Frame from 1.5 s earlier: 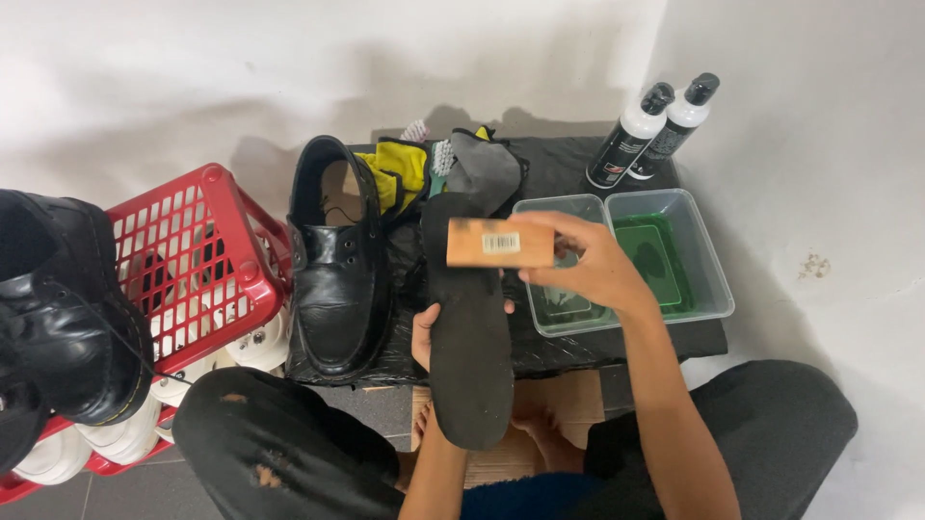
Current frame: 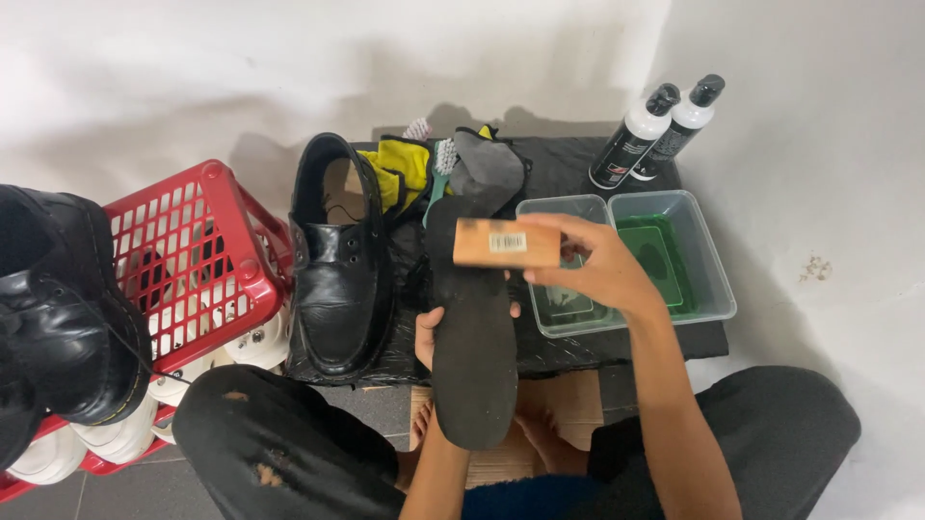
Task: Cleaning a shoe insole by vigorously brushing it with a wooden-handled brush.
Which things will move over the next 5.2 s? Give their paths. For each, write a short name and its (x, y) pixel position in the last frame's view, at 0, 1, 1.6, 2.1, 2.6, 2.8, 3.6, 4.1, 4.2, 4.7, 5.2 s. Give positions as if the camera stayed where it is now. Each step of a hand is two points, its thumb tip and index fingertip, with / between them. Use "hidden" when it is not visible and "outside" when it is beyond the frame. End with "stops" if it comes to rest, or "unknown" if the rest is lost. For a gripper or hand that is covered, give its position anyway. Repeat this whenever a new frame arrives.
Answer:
wooden block brush with barcode: (507, 244) (525, 270) (530, 278) (529, 237) (527, 279) (531, 249) (528, 232) (522, 254) (521, 263) (515, 242) (510, 254)
left hand: (442, 289)/(497, 269) (439, 296)/(472, 265) (446, 293)/(454, 279) (453, 297)/(456, 298) (456, 291)/(454, 299) (456, 285)/(453, 288) (421, 304)/(421, 305) (407, 307)/(406, 307) (406, 308)/(406, 308) (404, 313)/(405, 312) (407, 318)/(409, 316)
right hand: (526, 286)/(519, 225) (547, 290)/(534, 230) (556, 299)/(538, 245) (551, 276)/(541, 219) (554, 298)/(536, 243) (550, 288)/(538, 230) (544, 267)/(540, 208) (544, 284)/(534, 226) (543, 290)/(530, 232) (536, 281)/(526, 223) (535, 284)/(523, 227)

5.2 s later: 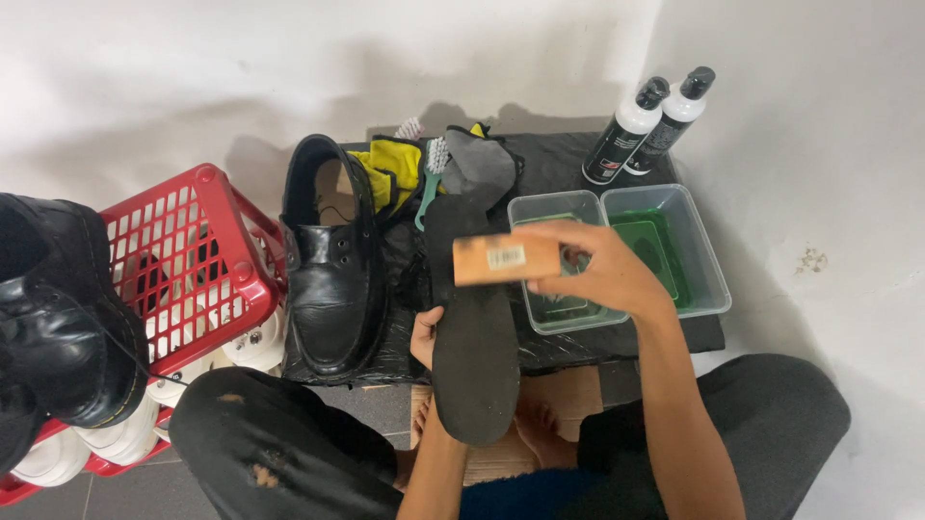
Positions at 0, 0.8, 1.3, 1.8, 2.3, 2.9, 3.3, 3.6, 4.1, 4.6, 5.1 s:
black shoe insole: (473, 318) (478, 324) (473, 321) (476, 324) (480, 322) (479, 322) (479, 323) (479, 323) (484, 319) (488, 308) (489, 284)
wooden block brush with barcode: (506, 259) (524, 276) (520, 263) (529, 286) (526, 286) (501, 262) (515, 283) (511, 287) (523, 271) (524, 251) (527, 249)
left hand: (407, 322)/(408, 320) (454, 310)/(456, 306) (456, 312)/(459, 313) (453, 313)/(462, 308) (459, 311)/(468, 313) (456, 308)/(456, 317) (460, 316)/(459, 324) (459, 316)/(458, 315) (456, 312)/(467, 294) (464, 304)/(487, 277) (468, 276)/(492, 251)
right hand: (531, 288)/(519, 231) (552, 299)/(531, 248) (550, 292)/(532, 239) (557, 307)/(537, 253) (555, 305)/(531, 254) (523, 292)/(514, 237) (537, 300)/(524, 246) (537, 304)/(519, 253) (547, 296)/(533, 240) (536, 287)/(534, 226) (538, 290)/(544, 224)

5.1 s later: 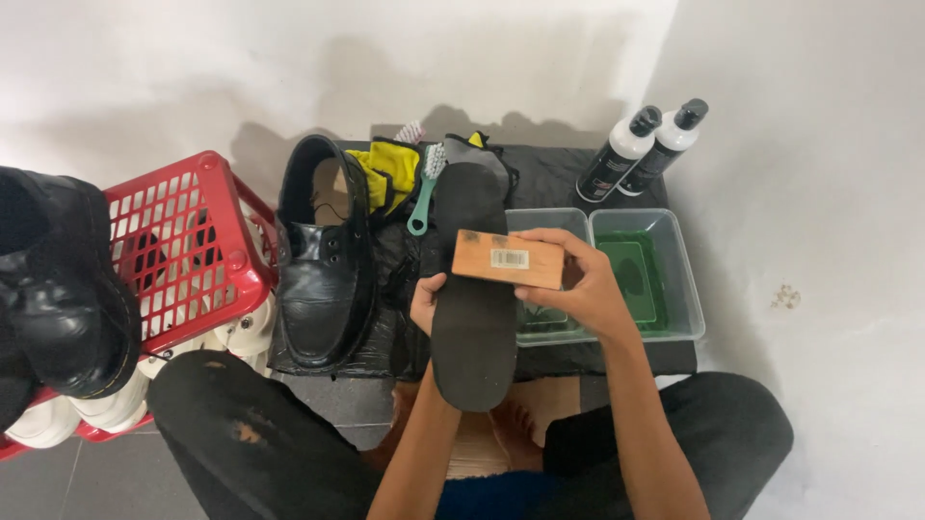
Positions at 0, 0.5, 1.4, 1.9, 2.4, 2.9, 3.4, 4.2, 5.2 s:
black shoe insole: (473, 289) (485, 293) (458, 322) (459, 321) (441, 320) (439, 313) (429, 315) (441, 319) (452, 306)
wooden block brush with barcode: (509, 260) (527, 247) (485, 242) (475, 281) (464, 263) (460, 268) (453, 272) (463, 302) (459, 268)
left hand: (453, 279)/(478, 257) (464, 287)/(486, 262) (422, 306)/(443, 284) (419, 308)/(442, 288) (385, 301)/(428, 276) (401, 298)/(427, 283) (404, 307)/(431, 290) (417, 305)/(438, 286) (416, 312)/(433, 295)
right hand: (516, 299)/(527, 237) (533, 285)/(539, 224) (483, 288)/(499, 228) (482, 313)/(485, 251) (466, 304)/(474, 242) (463, 304)/(472, 239) (458, 314)/(462, 250) (475, 329)/(470, 267) (465, 304)/(474, 239)

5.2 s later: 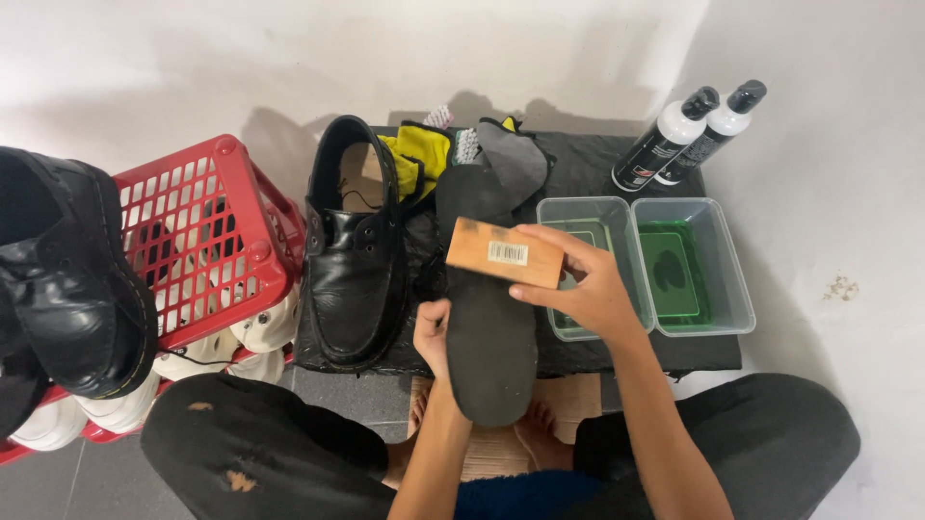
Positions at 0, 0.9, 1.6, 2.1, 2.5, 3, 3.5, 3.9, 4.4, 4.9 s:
black shoe insole: (486, 296) (493, 302) (509, 296) (495, 299) (488, 298) (491, 297) (484, 291) (491, 291) (485, 292) (492, 296)
wooden block brush with barcode: (506, 254) (522, 276) (536, 257) (537, 266) (534, 258) (528, 258) (538, 251) (537, 255) (610, 212) (673, 218)
left hand: (448, 302)/(466, 284) (451, 327)/(453, 327) (469, 318)/(477, 312) (461, 320)/(461, 319) (469, 310)/(482, 261) (468, 305)/(477, 261) (470, 303)/(478, 262) (479, 304)/(488, 262) (467, 309)/(479, 259) (470, 307)/(480, 263)
right hand: (512, 292)/(521, 223) (527, 306)/(529, 239) (537, 297)/(543, 226) (545, 303)/(546, 237) (541, 293)/(548, 230) (538, 298)/(542, 234) (545, 291)/(553, 226) (552, 298)/(557, 232) (610, 245)/(637, 196) (684, 214)/(684, 225)

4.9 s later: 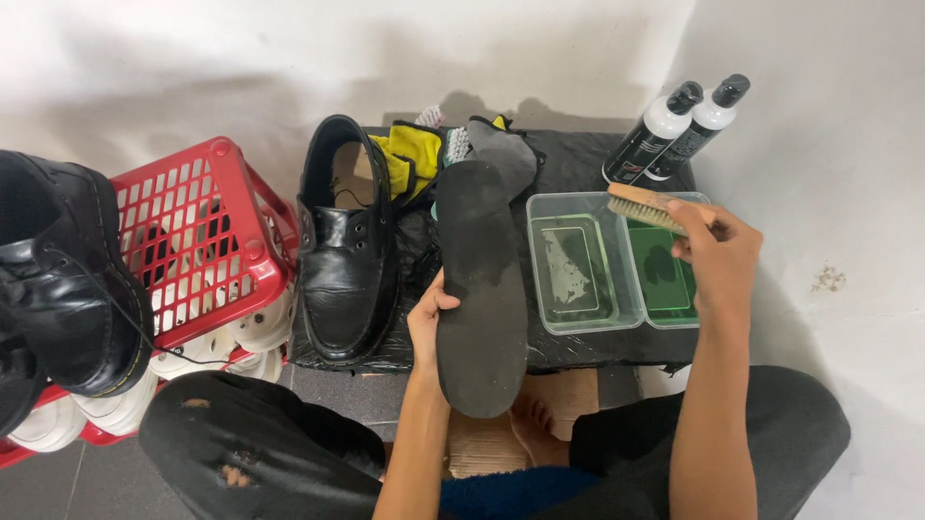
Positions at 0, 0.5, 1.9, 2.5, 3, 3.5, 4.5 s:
black shoe insole: (481, 289) (478, 289) (478, 286) (474, 288) (489, 295) (504, 298) (508, 294)
wooden block brush with barcode: (658, 209) (688, 214) (673, 231) (672, 223) (655, 206) (580, 230) (553, 243)
left hand: (460, 300)/(470, 257) (458, 299)/(465, 261) (456, 298)/(463, 260) (452, 299)/(460, 262) (461, 304)/(469, 278) (479, 304)/(545, 280) (497, 287)/(555, 287)
right hand: (668, 205)/(669, 216) (703, 206)/(702, 224) (664, 243)/(681, 224) (682, 218)/(692, 220) (680, 212)/(678, 196) (595, 258)/(606, 205) (560, 280)/(570, 217)

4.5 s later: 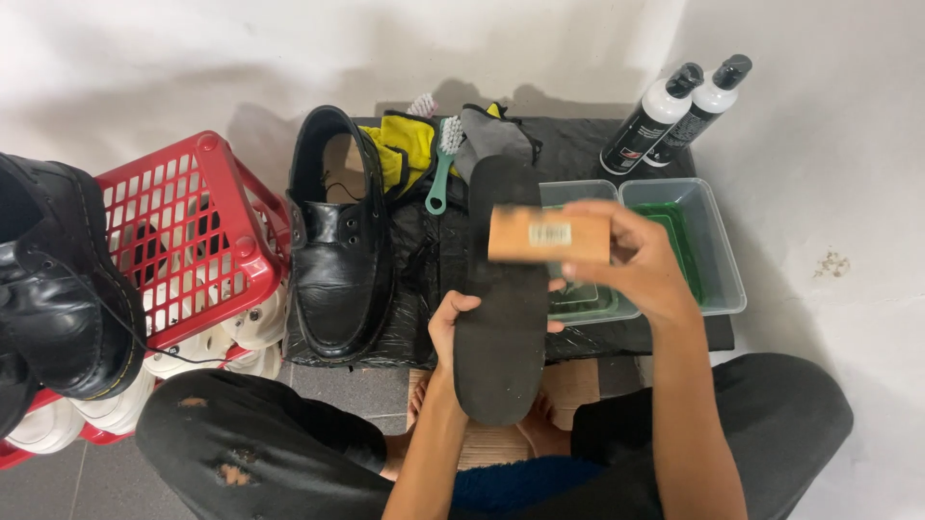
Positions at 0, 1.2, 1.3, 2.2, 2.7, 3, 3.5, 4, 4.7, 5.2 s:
black shoe insole: (504, 289) (514, 291) (515, 294) (511, 296) (486, 288) (488, 291) (486, 289) (487, 293) (492, 294) (497, 294)
wooden block brush with barcode: (549, 235) (536, 245) (541, 216) (541, 216) (542, 257) (546, 266) (553, 232) (560, 237) (547, 229) (556, 228)
left hand: (493, 283)/(552, 281) (501, 283)/(547, 288) (502, 280)/(553, 287) (503, 285)/(555, 280) (473, 288)/(497, 271) (470, 302)/(481, 285) (467, 300)/(476, 280) (470, 295)/(479, 263) (474, 292)/(484, 268) (482, 280)/(494, 267)
right hand: (558, 274)/(567, 209) (546, 277)/(552, 212) (548, 257)/(560, 196) (548, 258)/(561, 196) (556, 291)/(554, 222) (562, 292)/(557, 227) (568, 276)/(571, 207) (577, 268)/(586, 209) (558, 261)/(580, 197) (556, 260)/(579, 201)

